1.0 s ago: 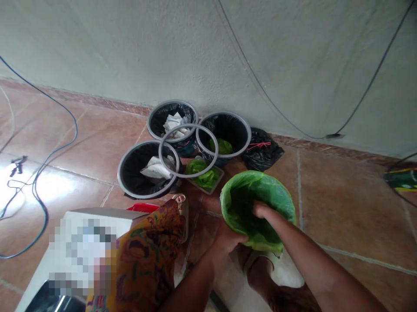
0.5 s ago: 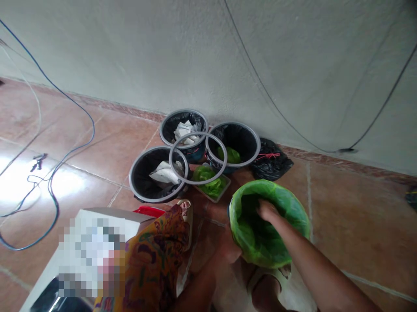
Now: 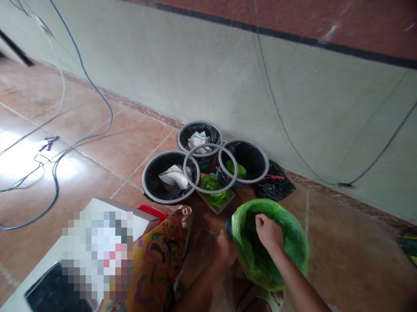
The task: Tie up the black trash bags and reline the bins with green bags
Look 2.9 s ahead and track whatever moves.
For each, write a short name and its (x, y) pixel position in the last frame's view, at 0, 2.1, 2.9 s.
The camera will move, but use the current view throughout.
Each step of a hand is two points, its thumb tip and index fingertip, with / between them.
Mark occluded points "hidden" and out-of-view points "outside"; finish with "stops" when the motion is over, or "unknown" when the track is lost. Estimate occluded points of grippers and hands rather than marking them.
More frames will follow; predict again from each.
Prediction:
blue plastic bin: (266, 241) (249, 247) (247, 263)
green trash bag: (270, 243) (251, 242) (249, 259)
grey bin rim ring: (210, 168) (251, 243) (246, 259)
left hand: (237, 240)/(232, 234) (233, 213)/(223, 198) (226, 230)/(225, 228)
right hand: (258, 219)/(255, 219) (271, 284)/(269, 298) (279, 265)/(286, 259)

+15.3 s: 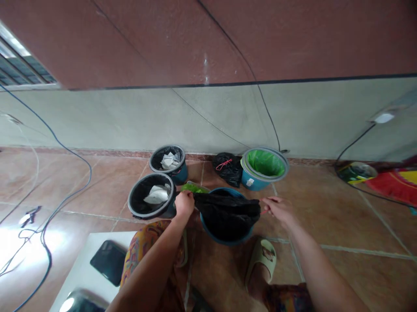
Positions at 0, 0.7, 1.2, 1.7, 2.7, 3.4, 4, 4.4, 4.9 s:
left hand: (190, 195)/(193, 196) (217, 196)/(220, 192) (227, 196)/(231, 195) (225, 192)/(231, 192) (224, 185)/(225, 191) (233, 216)/(236, 222) (233, 198)/(234, 207) (229, 198)/(232, 201) (232, 204)/(240, 203)
right hand: (261, 196)/(259, 200) (252, 192)/(249, 195) (239, 195)/(237, 197) (237, 196)/(236, 184) (248, 202)/(251, 199) (231, 196)/(236, 206) (243, 187)/(243, 186) (234, 218)/(234, 221) (234, 202)/(229, 204)

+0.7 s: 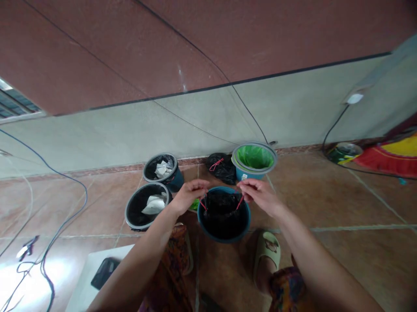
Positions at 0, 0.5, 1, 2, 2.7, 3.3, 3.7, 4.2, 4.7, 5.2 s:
left hand: (207, 197)/(210, 192) (216, 195)/(220, 194) (214, 191)/(220, 191) (214, 186)/(216, 190) (227, 214)/(230, 219) (224, 196)/(226, 205) (221, 197)/(224, 200) (223, 202)/(231, 201) (222, 195)/(225, 198) (218, 193)/(218, 195)
right hand: (239, 188)/(237, 191) (227, 193)/(226, 195) (226, 194)/(225, 183) (240, 198)/(242, 194) (220, 194)/(226, 204) (231, 185)/(233, 183) (228, 216)/(228, 219) (225, 201)/(221, 203) (219, 199)/(221, 198) (228, 193)/(227, 197)

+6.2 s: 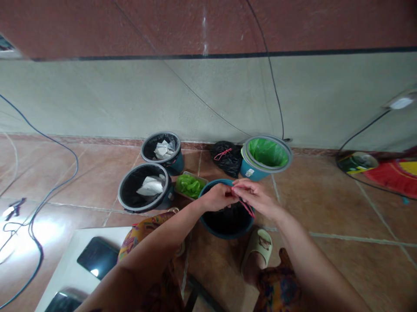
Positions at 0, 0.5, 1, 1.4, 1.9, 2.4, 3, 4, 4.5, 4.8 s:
black drawstring trash bag: (228, 216) (228, 213) (228, 213) (229, 214) (228, 212) (228, 208) (237, 202) (196, 154) stops
green trash bag: (190, 185) (190, 185) (190, 185) (190, 185) (190, 185) (190, 185) (190, 185) (190, 185) (188, 182) (205, 173)
left hand: (238, 201)/(237, 204) (233, 192)/(232, 191) (229, 191)/(234, 192) (230, 187)/(234, 188) (232, 188)/(227, 191) (232, 186)/(226, 189) (229, 203)/(227, 193) (175, 150)/(170, 146) (172, 154)/(168, 148) (187, 171)/(191, 157)
right hand: (234, 189)/(232, 191) (233, 193)/(235, 199) (236, 190)/(234, 192) (231, 189)/(227, 190) (236, 189)/(236, 193) (242, 196)/(237, 185) (241, 188)/(237, 188) unknown

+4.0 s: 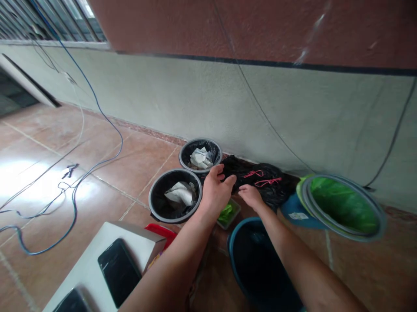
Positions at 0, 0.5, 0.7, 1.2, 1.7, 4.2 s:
green trash bag: (226, 213) (227, 208) (264, 217) (305, 270) (344, 306) (276, 272)
left hand: (234, 175)/(224, 165) (227, 178)/(221, 166) (244, 207)/(250, 189) (276, 219)/(257, 216) (249, 235)/(244, 234) (261, 247)/(251, 238)

